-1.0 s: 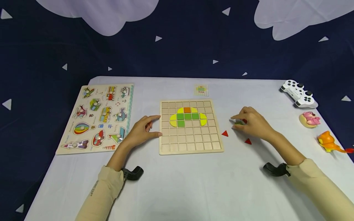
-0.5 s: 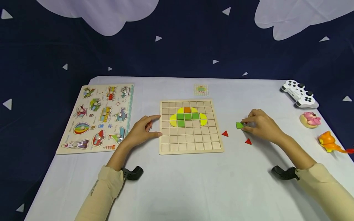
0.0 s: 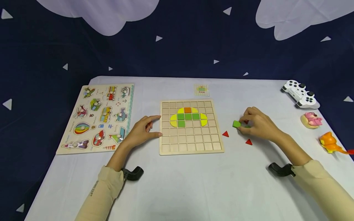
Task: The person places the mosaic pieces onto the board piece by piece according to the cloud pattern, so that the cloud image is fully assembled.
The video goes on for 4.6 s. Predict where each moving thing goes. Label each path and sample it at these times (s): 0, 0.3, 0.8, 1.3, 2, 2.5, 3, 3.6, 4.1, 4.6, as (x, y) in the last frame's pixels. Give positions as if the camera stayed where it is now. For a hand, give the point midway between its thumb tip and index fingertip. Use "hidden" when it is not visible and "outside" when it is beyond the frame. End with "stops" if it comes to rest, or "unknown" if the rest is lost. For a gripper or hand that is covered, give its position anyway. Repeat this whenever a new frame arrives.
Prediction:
green square tile: (237, 124) (227, 123) (211, 123) (200, 124) (190, 123) stops
green square tile: hidden hidden hidden (249, 129) (249, 129) (249, 129) (249, 129) (249, 129) (248, 130) (237, 126)
right hand: (240, 127) (231, 125) (215, 125) (203, 126) (193, 125) (192, 125) (215, 125) (245, 130) (250, 132) (239, 128)

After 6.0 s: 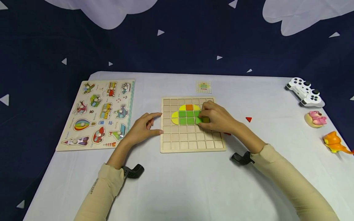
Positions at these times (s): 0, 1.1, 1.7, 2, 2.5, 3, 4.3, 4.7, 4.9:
red triangle tile: (228, 134) (228, 134) (228, 132) (229, 132) (228, 132) (228, 129) (182, 130) stops
right hand: (200, 122) (207, 122) (228, 131) (230, 133) (229, 133) (229, 131) (183, 131) stops

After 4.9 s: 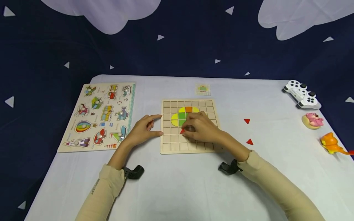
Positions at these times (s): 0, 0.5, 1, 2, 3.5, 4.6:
red triangle tile: (249, 142) hidden hidden (250, 140) (200, 131) (191, 131)
right hand: (184, 133) (208, 133) (234, 135) (252, 142) (201, 132) (192, 132)

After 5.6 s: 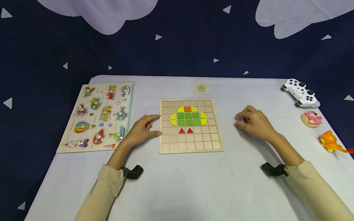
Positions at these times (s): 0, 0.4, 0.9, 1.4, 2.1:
red triangle tile: (246, 120) (246, 119) (245, 120) (243, 120) (215, 125)
right hand: (236, 120) (247, 121) (249, 120) (245, 121) (218, 127)

